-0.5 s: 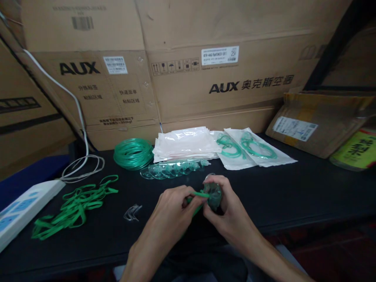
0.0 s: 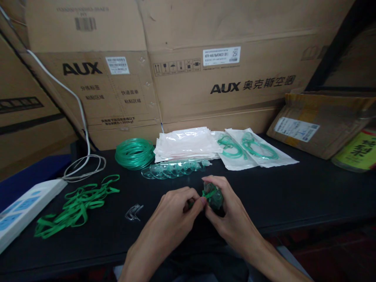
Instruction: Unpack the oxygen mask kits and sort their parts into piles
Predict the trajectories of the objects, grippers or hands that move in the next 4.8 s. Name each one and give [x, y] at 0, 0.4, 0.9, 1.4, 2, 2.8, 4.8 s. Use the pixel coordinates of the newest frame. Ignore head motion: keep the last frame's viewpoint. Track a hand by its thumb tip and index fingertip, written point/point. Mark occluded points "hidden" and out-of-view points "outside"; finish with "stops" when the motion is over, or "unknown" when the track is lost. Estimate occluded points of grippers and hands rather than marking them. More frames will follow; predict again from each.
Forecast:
clear green oxygen mask: [214, 196] [217, 191] [220, 186] [217, 188] [210, 194] [202, 190] [203, 193]
green elastic strap: [207, 196] [217, 209] [206, 213] [99, 198] [110, 197] stops
left hand: [204, 199]/[201, 214] [215, 219]/[212, 236] [202, 223]/[197, 237] [86, 178]/[84, 188] [183, 178]/[183, 191] [198, 183]/[202, 193] [199, 194]/[202, 195]
right hand: [209, 203]/[202, 182] [209, 198]/[209, 173] [209, 190]/[213, 169] [207, 191]/[210, 170] [201, 204]/[202, 181] [204, 193]/[199, 182] unknown

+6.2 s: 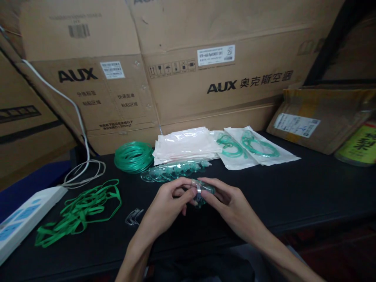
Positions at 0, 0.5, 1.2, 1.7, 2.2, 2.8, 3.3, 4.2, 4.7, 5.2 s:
clear green oxygen mask: [203, 193] [212, 188] [214, 191] [218, 194] [218, 198] [214, 201] [209, 191] [208, 195] [208, 191] [216, 150]
metal nose clip: [199, 188] [205, 183] [205, 183] [209, 184] [209, 187] [203, 196] [198, 190] [183, 204] [140, 216] [135, 217]
left hand: [199, 188]/[201, 188] [200, 186]/[197, 187] [206, 188]/[206, 193] [209, 190]/[209, 194] [205, 191]/[202, 187] [204, 205]/[206, 189] [200, 197]/[201, 185] [185, 207]/[189, 195] [144, 220]/[148, 206] [188, 166]/[192, 160]
right hand: [200, 192]/[194, 181] [207, 185]/[205, 182] [209, 184]/[205, 184] [212, 185]/[207, 187] [210, 184]/[207, 189] [207, 189]/[207, 191] [209, 196]/[205, 185] [207, 194]/[206, 190] [207, 196]/[205, 186] [214, 156]/[215, 146]

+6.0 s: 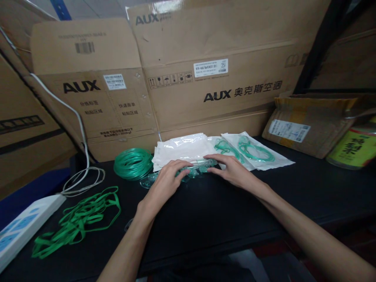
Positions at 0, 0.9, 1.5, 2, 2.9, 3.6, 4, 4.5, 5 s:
white and clear pouch: [258, 152] [258, 152] [261, 150] [270, 149] [278, 149] [272, 124] [186, 128] [173, 135] [182, 138]
coiled green tubing: [256, 152] [256, 152] [256, 147] [269, 151] [279, 149] [275, 126] [189, 127] [182, 135] [191, 140]
clear oxygen mask with green strap: hidden hidden hidden hidden hidden hidden hidden [168, 129] [177, 130]
packaged oxygen mask kit: [226, 150] [226, 150] [226, 150] [233, 152] [238, 154] stops
left hand: [190, 171]/[195, 166] [189, 169]/[193, 166] [190, 167]/[196, 163] [192, 168]/[197, 166] [218, 199]/[223, 197] [274, 187]/[248, 166] [203, 133]/[213, 133] [166, 142]/[170, 140] [174, 143]/[177, 140]
right hand: [207, 169]/[202, 158] [204, 172]/[198, 163] [237, 143]/[234, 141] [238, 151]/[241, 144] [253, 149]/[254, 146] [275, 103]/[275, 104] [211, 147]/[202, 147] [218, 133]/[217, 141] [209, 142]/[212, 149]

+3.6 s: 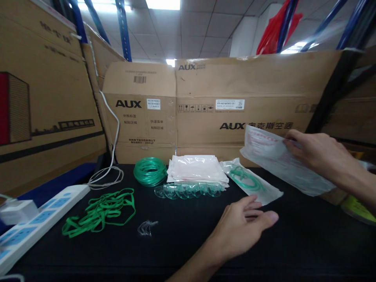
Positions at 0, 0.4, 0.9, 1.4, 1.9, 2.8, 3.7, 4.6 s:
white and clear pouch: [282, 161] [210, 152] [196, 154] [201, 157] [206, 160] [208, 163] [189, 162] [199, 167]
coiled green tubing: [285, 162] [212, 151] [203, 155] [209, 161] [216, 165] [218, 168] [265, 146] [261, 147]
clear oxygen mask with green strap: hidden hidden [191, 147] [197, 150] [204, 153] [206, 155] [274, 163] [268, 162]
left hand: [280, 216]/[258, 194] [223, 158]/[230, 159] [187, 158]/[190, 157] [194, 160]/[195, 157] [205, 165]/[205, 165] [199, 162]/[202, 165] [187, 160]/[190, 162] [193, 168]/[191, 164]
right hand: [285, 143]/[285, 144] [227, 170]/[219, 168] [233, 159]/[231, 165] [224, 164]/[224, 172] [220, 169]/[217, 167] [217, 174]/[224, 180] [278, 151]/[279, 154] [273, 148]/[275, 154]

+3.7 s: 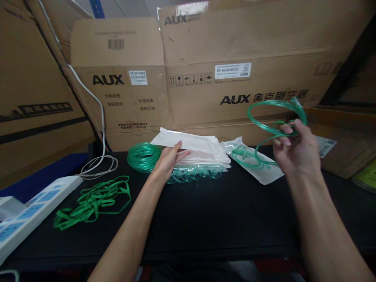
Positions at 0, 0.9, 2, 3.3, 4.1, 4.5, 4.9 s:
white and clear pouch: [185, 144] [198, 149] stops
coiled green tubing: [276, 118] [271, 117] [271, 118] [222, 217] [222, 207] stops
clear oxygen mask with green strap: [286, 137] [278, 136] [286, 138] [180, 206] [191, 215] [190, 219] [191, 219]
left hand: [182, 142]/[186, 144] [190, 151]/[189, 147] [223, 144]/[227, 141] [193, 215]/[183, 198] [198, 224]/[200, 199] [205, 224]/[210, 218] [203, 223]/[210, 216]
right hand: [292, 122]/[294, 125] [289, 118]/[289, 125] [300, 119]/[297, 125] [235, 193]/[234, 192] [214, 228]/[205, 224] [213, 226]/[209, 227] [216, 221]/[213, 232]

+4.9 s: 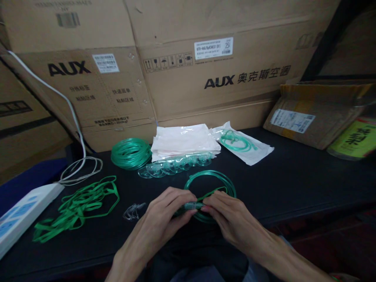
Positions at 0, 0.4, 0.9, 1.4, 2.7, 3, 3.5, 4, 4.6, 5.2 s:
coiled green tubing: [210, 194] [210, 193] [210, 198] [216, 197] [231, 194] [234, 187] [156, 144] [122, 143] [124, 146] [124, 146]
clear oxygen mask with green strap: [183, 208] [182, 208] [169, 199] [178, 195] hidden [170, 198] stops
left hand: [192, 212]/[198, 204] [184, 208]/[192, 202] [177, 197]/[178, 186] [189, 189]/[191, 182] [212, 177]/[205, 182] [217, 168]/[211, 180] [140, 141]/[140, 148] [107, 139]/[103, 143] [116, 136]/[112, 138] [166, 151]/[167, 147]
right hand: [204, 207]/[203, 218] [209, 203]/[207, 214] [207, 229]/[208, 212] [214, 229]/[218, 220] unknown

